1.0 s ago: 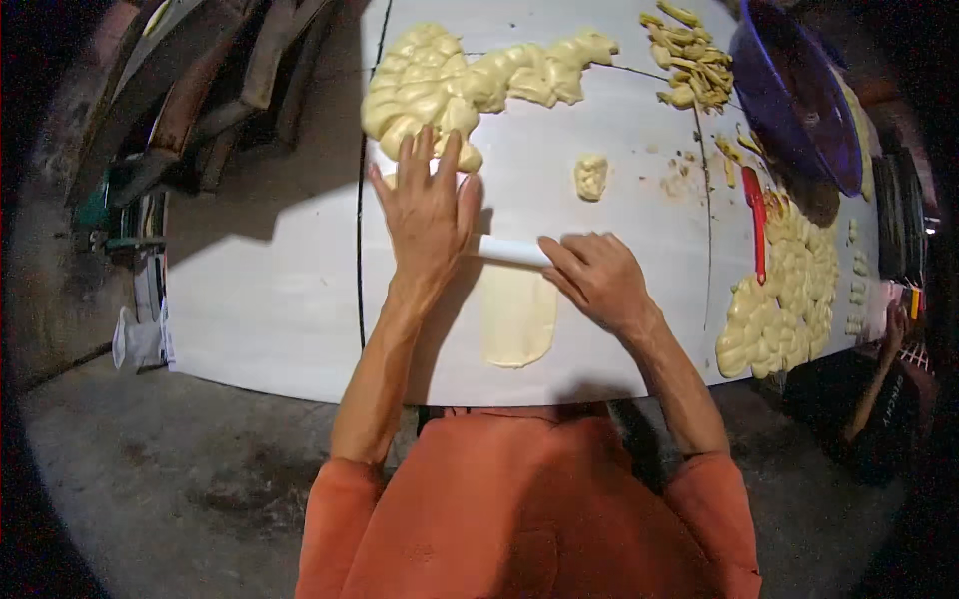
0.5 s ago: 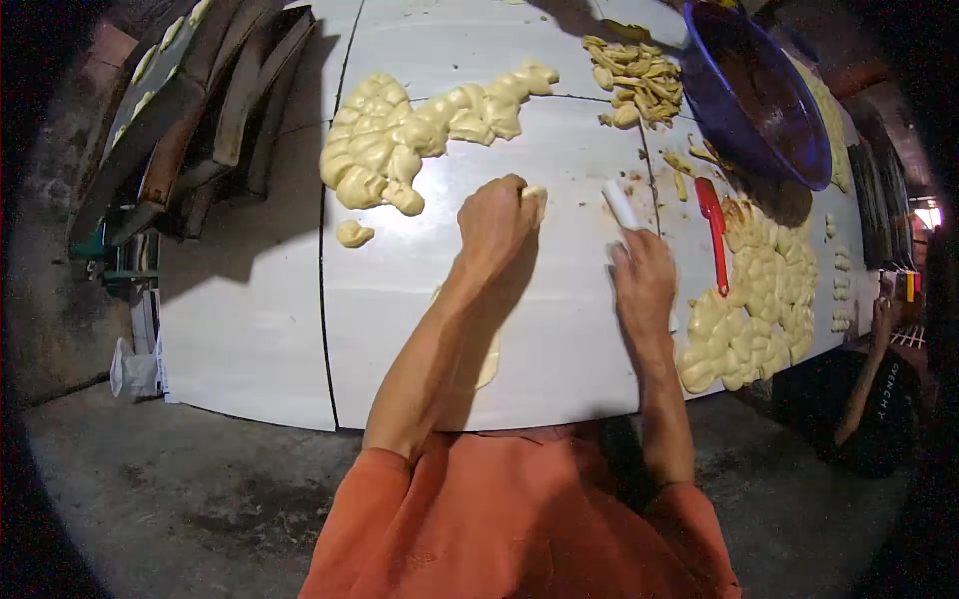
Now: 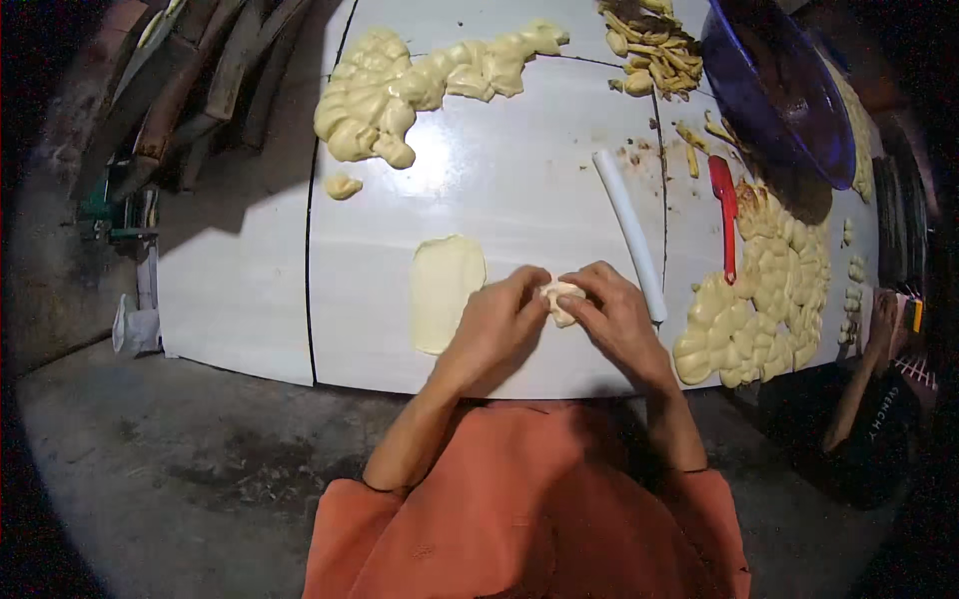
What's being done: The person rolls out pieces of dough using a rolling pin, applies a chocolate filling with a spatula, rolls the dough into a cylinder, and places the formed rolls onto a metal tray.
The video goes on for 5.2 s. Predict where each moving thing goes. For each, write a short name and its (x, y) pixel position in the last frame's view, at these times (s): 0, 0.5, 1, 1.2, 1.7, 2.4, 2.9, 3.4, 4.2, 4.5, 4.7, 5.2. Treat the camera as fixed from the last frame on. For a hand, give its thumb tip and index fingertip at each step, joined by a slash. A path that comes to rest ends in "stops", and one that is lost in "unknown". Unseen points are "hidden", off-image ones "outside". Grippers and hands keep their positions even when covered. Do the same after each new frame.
white rolling pin: (632, 234) (632, 234) (645, 220) (573, 291) (571, 229) (571, 305) (559, 343) (566, 222) (668, 216) stops
piece of pale dough: (560, 301) (563, 304) (569, 298) (554, 310) (567, 281) (569, 280) (568, 291) (566, 293) (568, 289) stops
left hand: (546, 302)/(545, 285) (572, 360)/(562, 298) (566, 350)/(545, 281) (553, 351)/(525, 291) (534, 195)/(512, 151) (558, 282)/(548, 231) (553, 358)/(539, 305) (541, 157)/(525, 116) (556, 307)/(543, 246) (553, 398)/(545, 335) (553, 395)/(543, 332) (546, 396)/(548, 341)
right hand: (570, 298)/(569, 274) (551, 366)/(565, 292) (641, 255)/(658, 222) (621, 307)/(620, 269) (584, 185)/(590, 138) (589, 310)/(590, 258) (594, 354)/(592, 314) (587, 189)/(595, 143) (574, 331)/(587, 260) (562, 402)/(567, 341) (568, 393)/(577, 334) (718, 234)/(732, 223)

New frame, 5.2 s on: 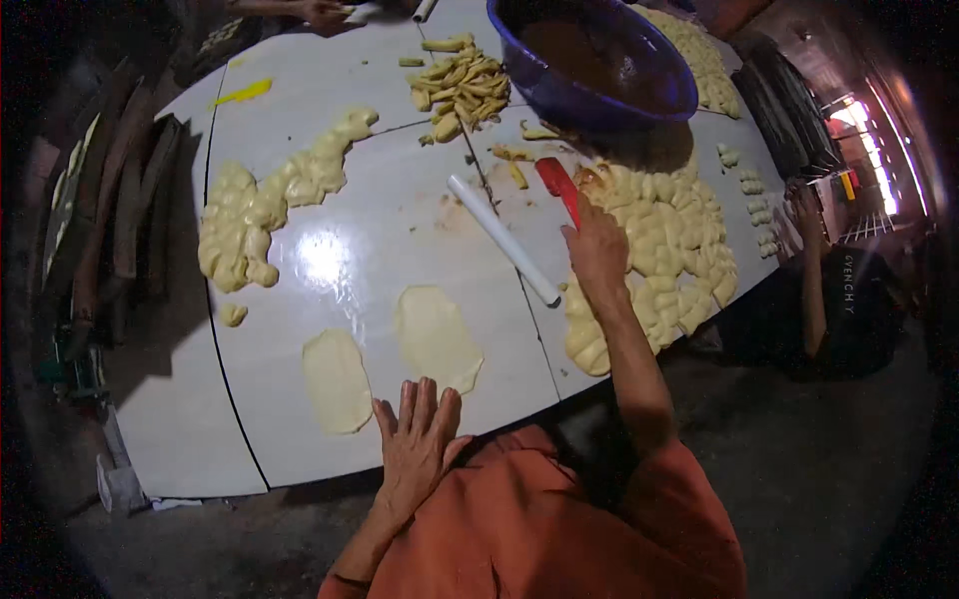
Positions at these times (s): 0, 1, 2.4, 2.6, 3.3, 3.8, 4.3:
red spatula: (568, 195) (574, 97) (482, 335) (480, 348) (504, 330) (598, 67) (581, 102)
left hand: (467, 441)/(445, 392) (460, 434)/(452, 403) (468, 425)/(454, 399) (475, 423)/(457, 390) (473, 427)/(451, 382) (456, 436)/(445, 407) (454, 434)/(446, 406)
right hand: (567, 229)/(578, 212) (584, 101)/(582, 95) (508, 339)/(508, 326) (504, 353)/(507, 339) (524, 334)/(527, 326) (609, 82)/(612, 87) (595, 101)/(597, 103)

